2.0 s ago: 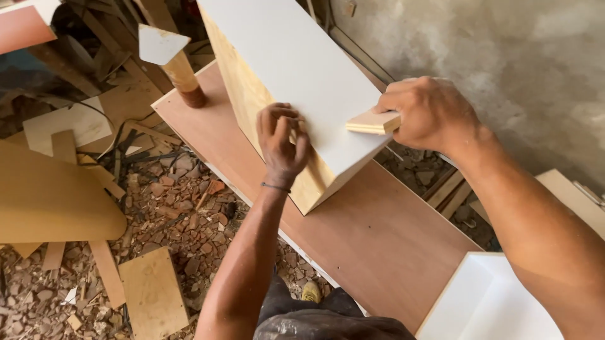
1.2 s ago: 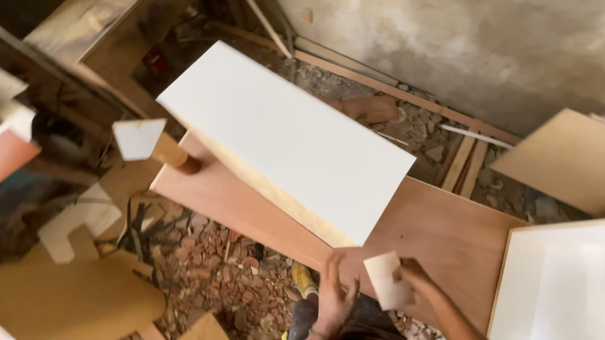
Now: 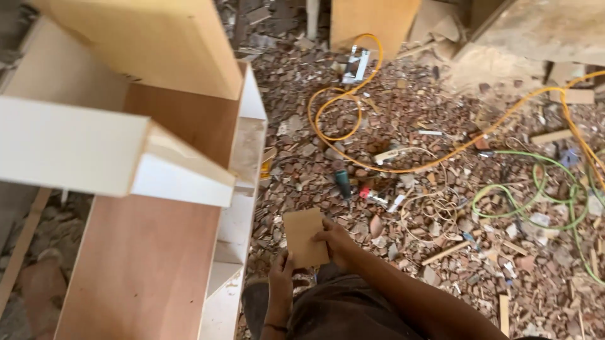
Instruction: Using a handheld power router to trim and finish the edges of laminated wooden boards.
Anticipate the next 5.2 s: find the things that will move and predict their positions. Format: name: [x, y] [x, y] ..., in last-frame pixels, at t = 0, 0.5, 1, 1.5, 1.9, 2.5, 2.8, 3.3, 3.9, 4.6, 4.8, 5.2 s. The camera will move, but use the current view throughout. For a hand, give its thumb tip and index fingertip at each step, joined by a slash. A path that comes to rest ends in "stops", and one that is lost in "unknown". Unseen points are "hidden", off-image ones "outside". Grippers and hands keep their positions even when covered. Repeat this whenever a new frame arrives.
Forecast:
small plywood block: [305, 238] [395, 172] [421, 47] outside outside outside hidden hidden hidden hidden hidden hidden
teal angle grinder: [343, 184] [343, 184] [343, 184] [343, 184] [343, 184] [343, 184] [343, 184] [343, 184] [343, 184] [343, 184] [343, 184] [351, 151]
left hand: [290, 253]/[297, 250] [335, 200]/[343, 209] [357, 111]/[363, 118] [360, 76]/[362, 83] [335, 102]/[337, 107] [350, 96]/[351, 102] [375, 114]/[375, 120] [381, 137]/[380, 144] [378, 168]/[376, 172] [368, 176]/[365, 178] [362, 156]/[352, 155] [365, 150]/[357, 152]
right hand: [314, 236]/[310, 226] [375, 209]/[376, 185] [391, 113]/[388, 113] [416, 39]/[412, 41] outside [398, 86]/[393, 90] [400, 113]/[397, 114] [398, 136]/[399, 138] [398, 176]/[401, 173] [390, 172]/[395, 167] [386, 176]/[390, 170] [385, 173]/[390, 166]

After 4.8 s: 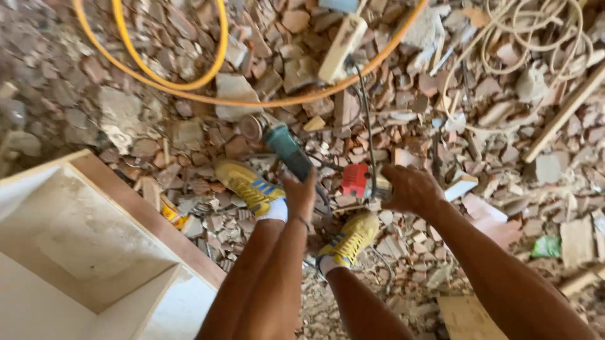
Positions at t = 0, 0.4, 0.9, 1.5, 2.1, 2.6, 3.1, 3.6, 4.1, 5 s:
red handheld trim router: [367, 182] [366, 176] [365, 161] [368, 155] [352, 211] outside outside outside outside outside
teal angle grinder: [284, 146] [290, 132] [385, 217] [344, 232] [339, 243] stops
left hand: [314, 169]/[295, 168] [312, 147]/[299, 148] [375, 250]/[371, 213] [320, 251]/[320, 230] [355, 199]/[343, 185] outside/[271, 330] outside outside outside unknown
right hand: [386, 202]/[385, 177] [380, 196]/[381, 168] [377, 185]/[386, 162] [377, 184]/[377, 144] [371, 224]/[354, 171] [433, 283]/[440, 252] outside outside outside outside

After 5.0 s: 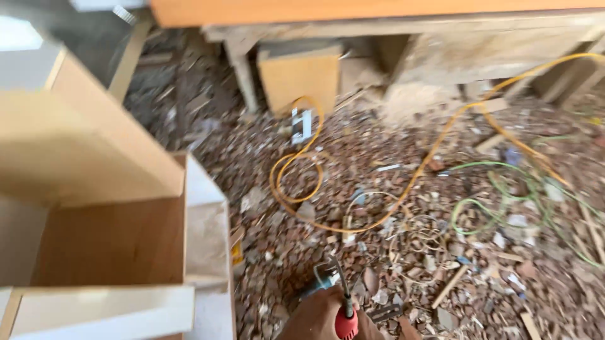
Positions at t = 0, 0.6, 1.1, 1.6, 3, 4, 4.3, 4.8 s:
red handheld trim router: [346, 321] [381, 310] [374, 291] [378, 277] [242, 241] [181, 228] [182, 226] [166, 195]
narrow white-laminated plywood drawer: [80, 132] [80, 132] [80, 132] [80, 132] [80, 132] [80, 132] [115, 202] [96, 206]
left hand: [350, 331]/[351, 311] [398, 318]/[386, 292] [388, 271]/[394, 277] [400, 302]/[398, 262] [100, 224]/[115, 181] [124, 223]/[128, 161] [136, 221]/[141, 158] [138, 211]/[142, 151]

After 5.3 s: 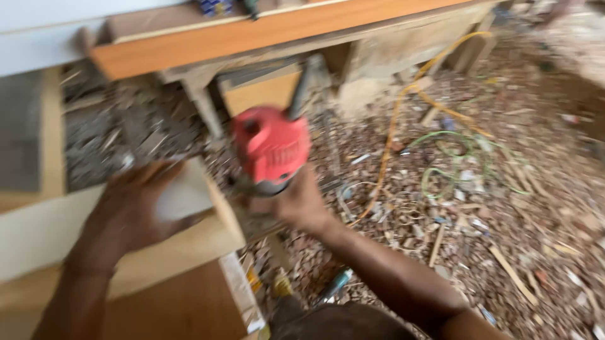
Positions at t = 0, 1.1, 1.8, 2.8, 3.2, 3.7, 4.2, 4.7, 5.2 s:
red handheld trim router: [268, 159] [234, 165] [222, 173] [255, 142] [250, 135] [238, 118] [223, 99] [208, 81] [271, 83]
narrow white-laminated plywood drawer: [118, 231] [166, 230] [167, 231] [26, 277] [26, 277] [12, 281] [4, 289] [8, 284] outside
left hand: [198, 218]/[179, 162] [174, 234]/[159, 164] [190, 235]/[161, 175] [210, 220]/[183, 157] [211, 223]/[185, 161] [211, 222]/[181, 161] [211, 224]/[182, 162] [212, 225]/[186, 165] [191, 246]/[179, 174]
right hand: [244, 204]/[249, 162] [220, 216]/[224, 167] [216, 220]/[220, 160] [233, 193]/[235, 150] [228, 186]/[232, 144] [214, 167]/[221, 143] [203, 142]/[210, 119] [191, 119]/[199, 96] [246, 121]/[251, 95]

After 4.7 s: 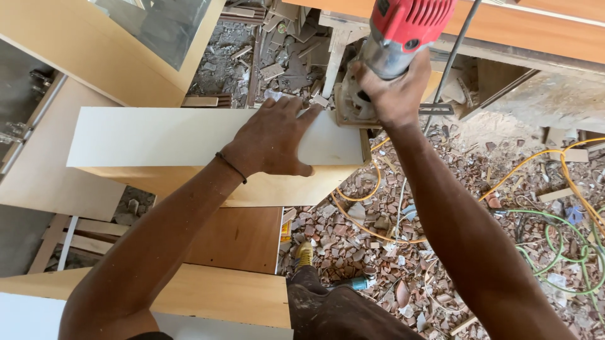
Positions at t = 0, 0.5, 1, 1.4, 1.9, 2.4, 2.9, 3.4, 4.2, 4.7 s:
red handheld trim router: [399, 34] [462, 67] [463, 127] [457, 143] [477, 159] [468, 168] [456, 148] [422, 105] [403, 110] [385, 64]
narrow white-laminated plywood drawer: [216, 147] [205, 136] [213, 128] [215, 143] [207, 139] [205, 149] [202, 155] [194, 188] [191, 187] [199, 185]
left hand: [309, 174]/[315, 106] [283, 182]/[306, 112] [288, 199]/[309, 121] [339, 184]/[328, 141] [332, 143]/[317, 134] [321, 157]/[306, 150] [313, 110]/[271, 133] [292, 106]/[270, 136] [294, 108]/[277, 129] [297, 112]/[283, 134]
right hand: [357, 66]/[378, 45] [407, 94]/[427, 69] [412, 153]/[431, 117] [404, 171]/[430, 133] [426, 193]/[443, 155] [423, 202]/[437, 163] [406, 184]/[420, 144] [373, 156]/[391, 112] [355, 155]/[373, 123] [339, 109]/[362, 76]

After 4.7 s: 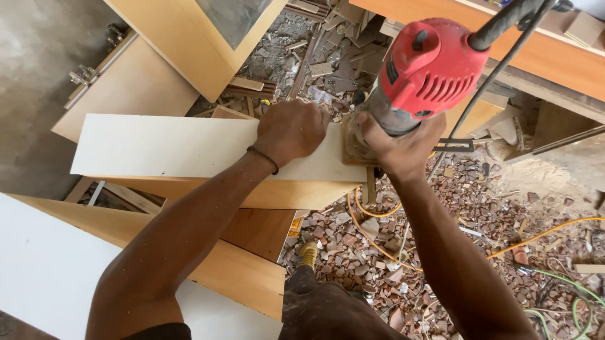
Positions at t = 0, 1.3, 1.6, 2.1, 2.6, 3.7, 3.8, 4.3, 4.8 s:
red handheld trim router: [420, 82] [431, 161] [437, 186] [422, 168] [370, 118] outside outside outside [422, 68]
narrow white-laminated plywood drawer: [217, 156] [247, 139] [247, 148] [255, 140] [267, 149] [293, 147] [290, 145] [287, 153] [249, 139]
left hand: [325, 110]/[308, 128] [242, 74]/[222, 57] [184, 46]/[160, 32] [174, 54]/[151, 47] [179, 60]/[156, 54] [175, 51]/[166, 50] [175, 51]/[164, 51] [178, 53]/[146, 41] [276, 110]/[269, 107]
right hand: [364, 116]/[395, 89] [392, 213]/[386, 154] [383, 215]/[375, 157] [363, 207]/[357, 148] [337, 171]/[337, 121] outside outside outside [387, 97]/[399, 70]

